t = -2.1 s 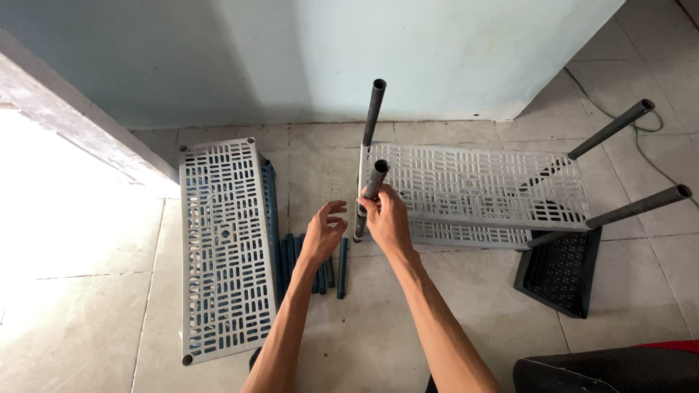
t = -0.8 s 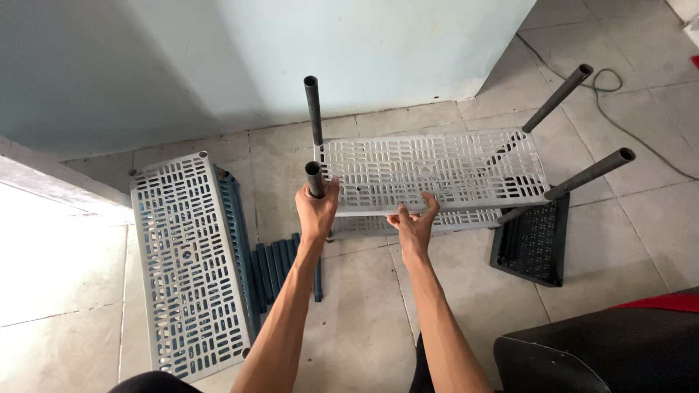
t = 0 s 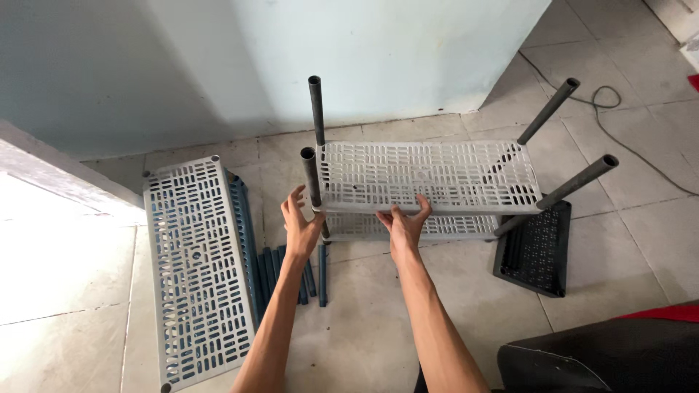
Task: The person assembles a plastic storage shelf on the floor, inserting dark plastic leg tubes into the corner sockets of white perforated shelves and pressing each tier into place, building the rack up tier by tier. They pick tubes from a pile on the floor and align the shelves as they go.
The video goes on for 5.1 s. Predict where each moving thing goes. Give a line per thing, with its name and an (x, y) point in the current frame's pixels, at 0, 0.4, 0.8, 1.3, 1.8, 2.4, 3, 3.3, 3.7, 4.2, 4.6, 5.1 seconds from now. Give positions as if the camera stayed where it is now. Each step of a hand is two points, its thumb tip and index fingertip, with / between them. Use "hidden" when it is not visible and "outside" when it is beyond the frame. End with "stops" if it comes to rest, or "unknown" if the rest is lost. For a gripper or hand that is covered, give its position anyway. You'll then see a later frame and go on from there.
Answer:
white shelf rack with dark tube legs: (426, 188) (417, 192) (404, 191) (398, 192) (405, 184) (420, 189) stops
white perforated shelf panel: (198, 264) (198, 264) (198, 264) (198, 264) (198, 264) (198, 264) (189, 251) (191, 251) (188, 241) (195, 200) (216, 158) (302, 135)
left hand: (322, 215)/(301, 189) (343, 212)/(339, 207) (329, 198)/(322, 191) (322, 195)/(321, 197) (318, 214)/(318, 206) (201, 245)/(204, 235) (160, 298)/(136, 287) (160, 302)/(140, 290) (161, 292)/(147, 279) (158, 248)/(158, 246) (191, 216)/(188, 212) (312, 197)/(291, 194)
right hand: (393, 207)/(415, 196) (412, 216)/(439, 205) (427, 216)/(447, 212) (419, 215)/(437, 212) (378, 213)/(390, 204) (242, 249)/(251, 228) (220, 289)/(230, 250) (223, 288)/(240, 248) (222, 282)/(237, 248) (238, 250)/(253, 212) (306, 232)/(315, 199) (414, 218)/(453, 199)

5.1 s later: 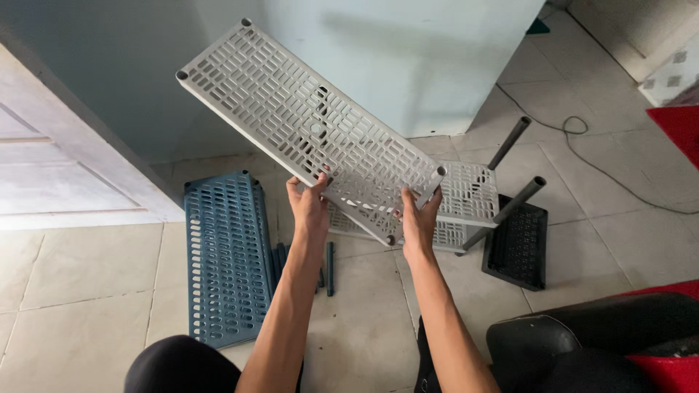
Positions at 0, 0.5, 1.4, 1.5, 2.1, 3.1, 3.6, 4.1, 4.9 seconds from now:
white perforated shelf panel: (317, 129) (351, 122) (414, 109) (415, 109) (428, 118) (425, 129) (422, 133) stops
left hand: (324, 177)/(305, 176) (362, 165)/(352, 156) (440, 142)/(439, 136) (442, 142)/(443, 138) (463, 146)/(467, 144) (465, 159)/(464, 158) (464, 164)/(461, 160) (458, 167)/(455, 164) (456, 168)/(456, 167)
right hand: (405, 190)/(436, 179) (451, 183)/(465, 172) (532, 146)/(535, 139) (538, 145)/(540, 135) (560, 154)/(556, 140) (557, 156)/(549, 148) (552, 161)/(540, 156) (548, 161)/(545, 153) (555, 164)/(536, 171)

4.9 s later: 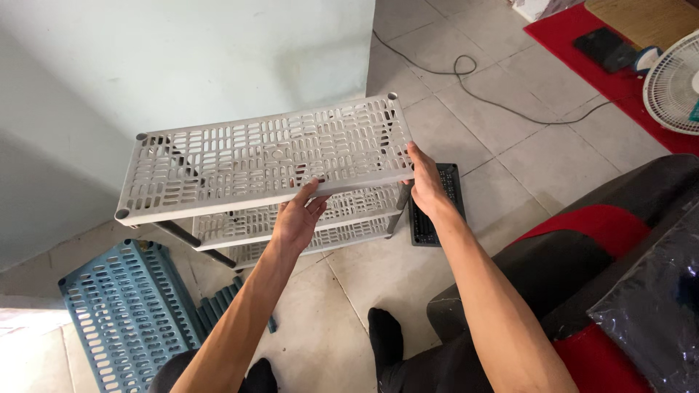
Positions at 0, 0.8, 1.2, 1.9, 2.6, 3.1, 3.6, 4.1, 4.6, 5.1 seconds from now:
white shelf rack with dark tube legs: (311, 222) (311, 222) (311, 222) (311, 222) (311, 222) (298, 208) (301, 211) (304, 188) (323, 185) (330, 189)
white perforated shelf panel: (276, 154) (276, 155) (276, 154) (265, 155) (254, 160) (248, 157) (253, 156) (259, 133) (289, 123) (300, 132)
left hand: (312, 185)/(314, 182) (313, 186)/(318, 183) (308, 186)/(323, 188) (264, 199)/(276, 202) (150, 218)/(154, 207) (125, 199)/(120, 195) (133, 205)/(132, 196) (167, 207)/(166, 202) (218, 203)/(212, 201) (216, 203)/(228, 208)
right hand: (413, 144)/(399, 156) (412, 140)/(394, 149) (413, 141)/(398, 148) (361, 167)/(373, 136) (257, 215)/(252, 176) (200, 235)/(211, 186) (206, 213)/(221, 179) (251, 183)/(246, 154) (295, 167)/(290, 144) (259, 203)/(264, 174)

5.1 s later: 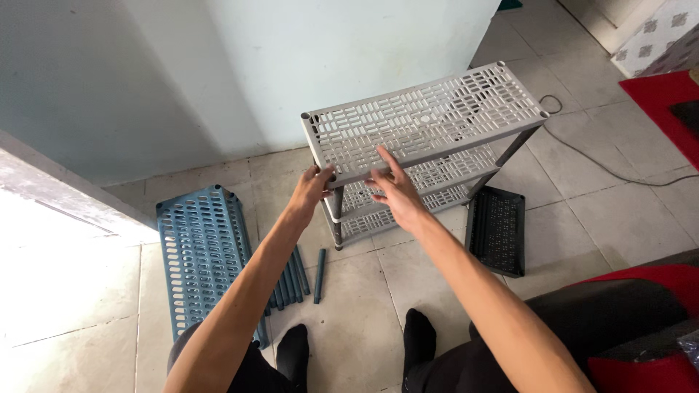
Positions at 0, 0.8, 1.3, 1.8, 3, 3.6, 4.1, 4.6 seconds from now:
white shelf rack with dark tube legs: (413, 182) (421, 183) (424, 174) (428, 176) (424, 182) (428, 184) (424, 184) (422, 185)
white perforated shelf panel: (424, 120) (434, 122) (442, 121) (449, 124) (462, 112) (471, 114) (464, 110) (461, 110)
left hand: (331, 165)/(334, 174) (335, 160)/(347, 174) (360, 174)/(367, 181) (340, 143)/(330, 136) (390, 178)/(382, 166) (388, 189)/(388, 171) (381, 189)/(384, 172) (386, 187)/(382, 174)
right hand: (374, 173)/(381, 150) (389, 173)/(389, 158) (420, 169)/(421, 152) (374, 191)/(390, 170) (462, 188)/(464, 172) (430, 210)/(420, 174) (421, 198)/(409, 168) (419, 196)/(406, 167)

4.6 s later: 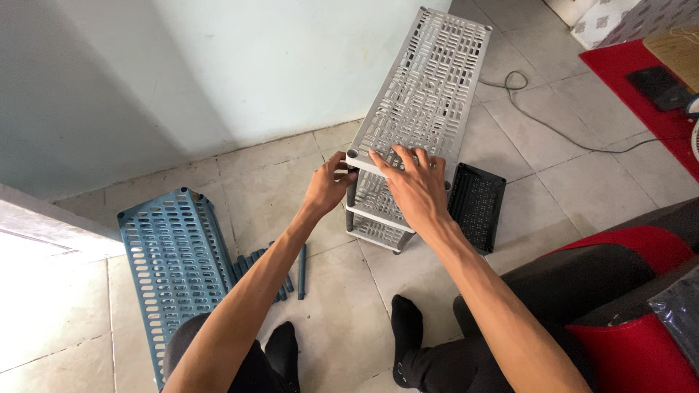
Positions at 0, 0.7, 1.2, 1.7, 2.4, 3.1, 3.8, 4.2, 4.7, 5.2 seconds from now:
left hand: (355, 174)/(350, 162) (353, 175)/(350, 161) (352, 173)/(347, 156) (355, 170)/(359, 138) (355, 166)/(364, 133) (387, 178)/(391, 141) (383, 177)/(389, 140) (382, 171)/(374, 130) (340, 142)/(349, 152) (335, 136)/(342, 146)
right hand: (389, 181)/(373, 153) (393, 182)/(371, 156) (396, 183)/(370, 158) (414, 161)/(419, 128) (405, 181)/(456, 144) (408, 181)/(414, 176) (422, 172)/(409, 179) (422, 174)/(413, 172) (425, 170)/(414, 175) (424, 167)/(412, 179)

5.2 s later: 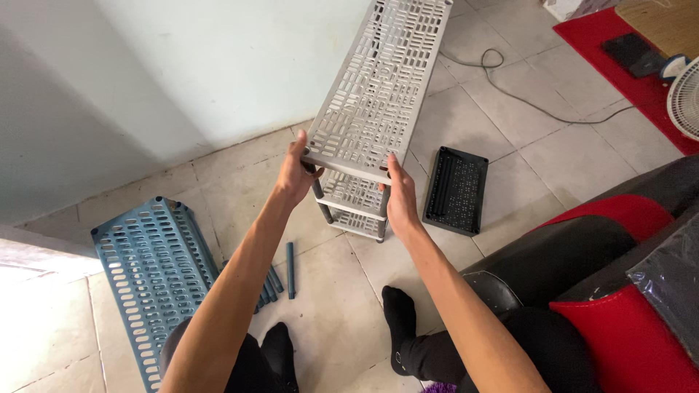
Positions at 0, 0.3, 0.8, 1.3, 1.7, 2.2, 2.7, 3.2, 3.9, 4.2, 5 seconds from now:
white shelf rack with dark tube legs: (366, 155) (365, 154) (366, 151) (361, 152) (352, 152) (355, 152) (345, 157) (334, 169) (330, 171) (321, 175) (323, 180)
white perforated shelf panel: (382, 76) (381, 78) (383, 76) (376, 81) (365, 86) (358, 90) (348, 89) (326, 98) (324, 106) (320, 109) (317, 113)
left hand: (299, 136)/(310, 144) (300, 135)/(308, 143) (308, 137)/(310, 145) (304, 138)/(291, 135) (304, 160)/(287, 165) (279, 160)/(278, 154) (285, 174)/(277, 161) (222, 164)/(206, 144) (221, 159)/(197, 141) (197, 151)/(181, 140) (274, 177)/(304, 140)
right hand: (391, 159)/(381, 172) (389, 157)/(387, 168) (385, 161)/(372, 174) (374, 161)/(364, 169) (361, 162)/(356, 161) (326, 168)/(326, 171) (344, 135)/(341, 137) (295, 152)/(292, 154) (324, 139)/(319, 140) (314, 148)/(308, 152) (364, 167)/(355, 125)

